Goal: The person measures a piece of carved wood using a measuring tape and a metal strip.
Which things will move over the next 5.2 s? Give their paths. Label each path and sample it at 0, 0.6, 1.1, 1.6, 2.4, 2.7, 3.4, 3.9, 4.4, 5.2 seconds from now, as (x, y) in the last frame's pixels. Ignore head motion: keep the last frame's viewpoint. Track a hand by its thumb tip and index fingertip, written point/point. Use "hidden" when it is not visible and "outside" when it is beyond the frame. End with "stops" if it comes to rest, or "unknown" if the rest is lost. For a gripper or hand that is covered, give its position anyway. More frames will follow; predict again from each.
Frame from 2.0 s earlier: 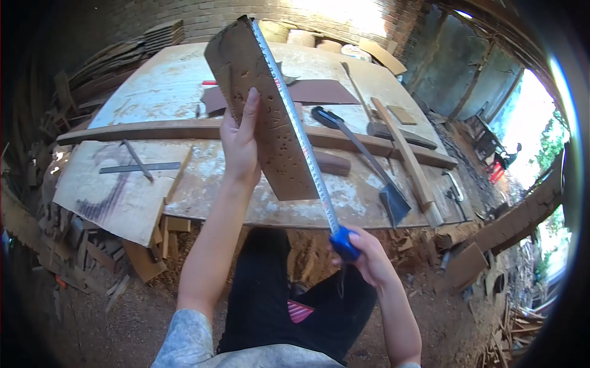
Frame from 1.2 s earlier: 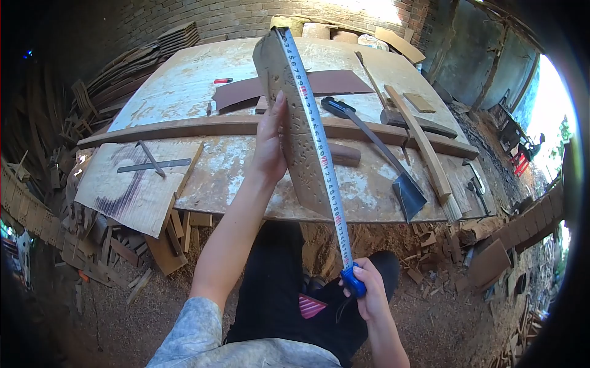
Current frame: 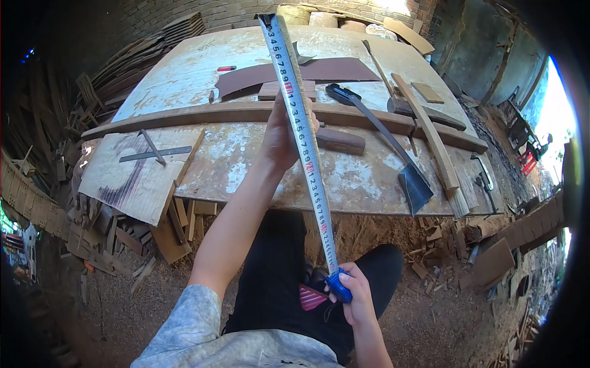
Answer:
carved wooden board: (310, 120) (307, 127) (304, 132) (305, 137) (317, 128) (318, 130) stops
left hand: (281, 94)/(298, 104) (284, 101)/(297, 105) (278, 99)/(294, 108) (274, 96)/(297, 110) (293, 91)/(311, 103) (295, 85)/(316, 102) (310, 89)/(316, 102) (305, 75)/(322, 99) (309, 77)/(327, 102) (312, 80)/(324, 101)
right hand: (342, 275)/(337, 271) (339, 277)/(331, 274) (335, 280)/(327, 275) (334, 282)/(326, 278) (336, 272)/(327, 269) (336, 271)/(325, 269) (335, 272)/(327, 268) (338, 271)/(329, 267) (340, 274)/(331, 270) (338, 276)/(329, 272)

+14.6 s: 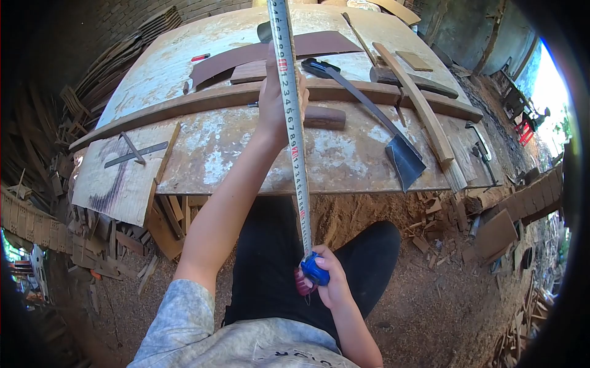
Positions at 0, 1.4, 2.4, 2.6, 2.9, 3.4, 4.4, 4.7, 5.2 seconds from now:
carved wooden board: (298, 103) (297, 105) (297, 106) (298, 105) (298, 105) (298, 105) (298, 106) (294, 106) (319, 106)
left hand: (280, 63)/(292, 80) (278, 65)/(291, 80) (278, 68)/(291, 81) (266, 57)/(295, 86) (278, 66)/(293, 79) (278, 65)/(292, 80) (279, 64)/(292, 80) (282, 61)/(295, 80) (303, 53)/(333, 85)

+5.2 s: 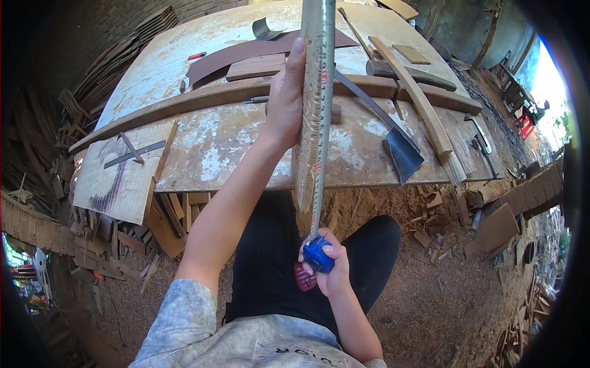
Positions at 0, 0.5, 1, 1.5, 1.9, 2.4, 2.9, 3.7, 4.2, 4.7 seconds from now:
carved wooden board: (311, 99) (292, 99) (293, 98) (292, 97) (289, 102) (295, 101) (344, 112) (388, 208) (383, 216) (380, 210)
blue tape measure: (318, 255) (307, 252) (306, 251) (307, 258) (305, 263) (314, 266) (333, 284) (431, 252) (430, 252) (425, 243)
left hand: (292, 47)/(325, 78) (268, 57)/(290, 76) (271, 60)/(286, 76) (274, 61)/(287, 74) (267, 71)/(283, 74) (279, 44)/(305, 68) (333, 58)/(353, 85) (412, 227)/(395, 205) (394, 225)/(382, 206) (392, 219)/(375, 198)
right hand: (327, 247)/(311, 235) (314, 245)/(303, 235) (312, 244)/(302, 231) (312, 251)/(301, 237) (311, 262)/(298, 249) (322, 261)/(309, 246) (347, 282)/(333, 266) (440, 244)/(445, 218) (428, 247)/(465, 212) (426, 235)/(453, 226)

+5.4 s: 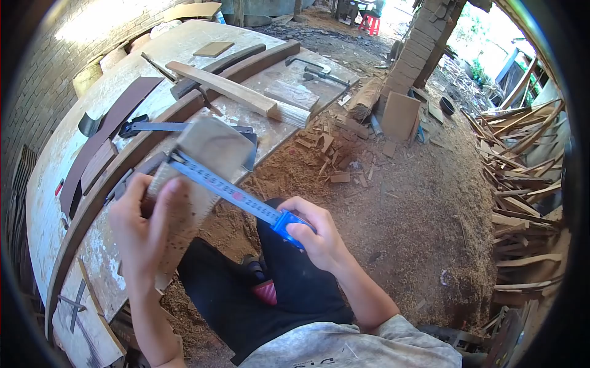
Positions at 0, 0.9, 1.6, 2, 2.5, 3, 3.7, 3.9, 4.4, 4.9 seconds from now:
carved wooden board: (189, 193) (129, 209) (121, 222) (125, 225) (130, 224) (121, 184) (112, 199) (116, 199) (113, 203) (118, 199)
blue tape measure: (293, 230) (282, 249) (284, 259) (287, 261) (282, 262) (272, 238) (256, 239) (261, 240) stops
left hand: (175, 181)/(160, 196) (116, 187)/(110, 202) (114, 208)/(102, 208) (120, 211)/(108, 211) (122, 212)/(111, 215) (106, 176)/(104, 176) (99, 178)/(93, 192) (103, 177)/(97, 188) (104, 184)/(93, 185) (109, 181)/(99, 180)
right hand: (286, 228)/(282, 217) (273, 245)/(270, 238) (278, 250)/(269, 252) (283, 251)/(272, 253) (277, 253)/(267, 251) (264, 228)/(259, 219) (248, 228)/(245, 217) (252, 227)/(250, 218) (251, 230)/(247, 221) (253, 230)/(252, 224)

